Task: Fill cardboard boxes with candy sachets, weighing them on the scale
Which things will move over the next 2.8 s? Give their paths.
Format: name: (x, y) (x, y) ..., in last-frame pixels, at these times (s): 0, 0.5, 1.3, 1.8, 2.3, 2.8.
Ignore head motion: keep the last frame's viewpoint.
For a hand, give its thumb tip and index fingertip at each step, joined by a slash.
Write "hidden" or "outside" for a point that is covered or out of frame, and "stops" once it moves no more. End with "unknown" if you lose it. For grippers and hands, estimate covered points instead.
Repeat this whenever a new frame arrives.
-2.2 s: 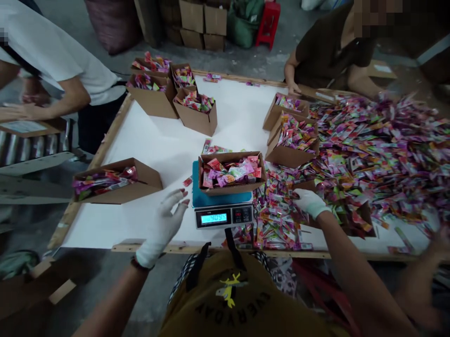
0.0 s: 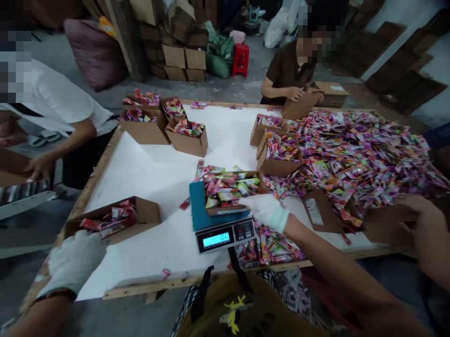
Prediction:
right hand: (250, 208)/(237, 204) (272, 205)/(279, 189) (294, 212)/(288, 207) (249, 183)/(246, 170) (234, 182)/(232, 181) (246, 179)/(240, 175)

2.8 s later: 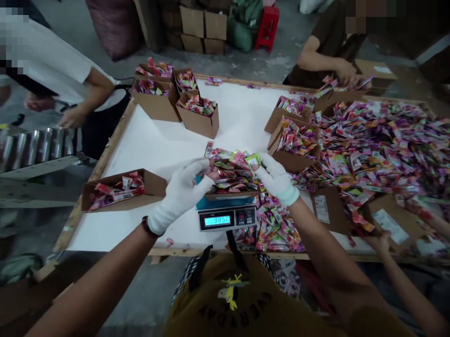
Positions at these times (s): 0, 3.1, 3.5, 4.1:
cardboard box of candy sachets: (232, 176) (111, 192) stops
cardboard box of candy sachets: (295, 147) (295, 147) (295, 147) (234, 175)
handful of candy sachets: hidden hidden (288, 195) (264, 184)
left hand: (214, 176)/(213, 164) (136, 209)/(129, 204) (168, 195)/(166, 189) (225, 169)/(229, 165)
right hand: (252, 165)/(247, 161) (267, 202)/(271, 195) (288, 197)/(287, 194) (257, 177)/(250, 163)

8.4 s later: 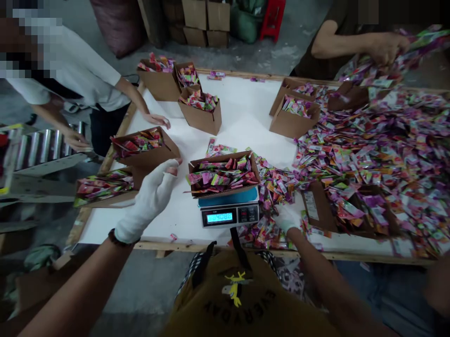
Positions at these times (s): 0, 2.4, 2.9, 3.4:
cardboard box of candy sachets: (224, 176) hidden (153, 146) (153, 146)
cardboard box of candy sachets: (339, 208) (294, 175) (233, 179) (236, 175)
right hand: (274, 216)/(271, 210) (291, 190)/(286, 187) (246, 186)/(241, 180) (270, 216)/(274, 213)

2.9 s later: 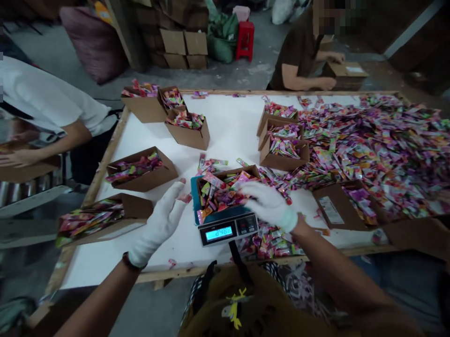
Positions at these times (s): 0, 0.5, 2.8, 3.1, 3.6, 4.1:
left hand: (185, 199)/(183, 183) (183, 216)/(180, 201) (189, 212)/(188, 207) (195, 207)/(195, 202) (184, 214)/(184, 210) (194, 204)/(195, 198)
right hand: (243, 199)/(237, 193) (270, 224)/(274, 219) (285, 185)/(285, 186) (267, 172)/(267, 172) (301, 206)/(301, 198) (284, 205)/(284, 205)

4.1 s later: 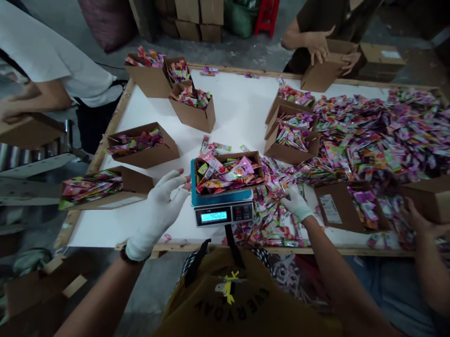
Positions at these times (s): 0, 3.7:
cardboard box of candy sachets: (292, 140) (281, 140)
left hand: (187, 185)/(189, 179) (174, 229)/(174, 231)
right hand: (281, 198)/(281, 198) (287, 156)/(288, 155)

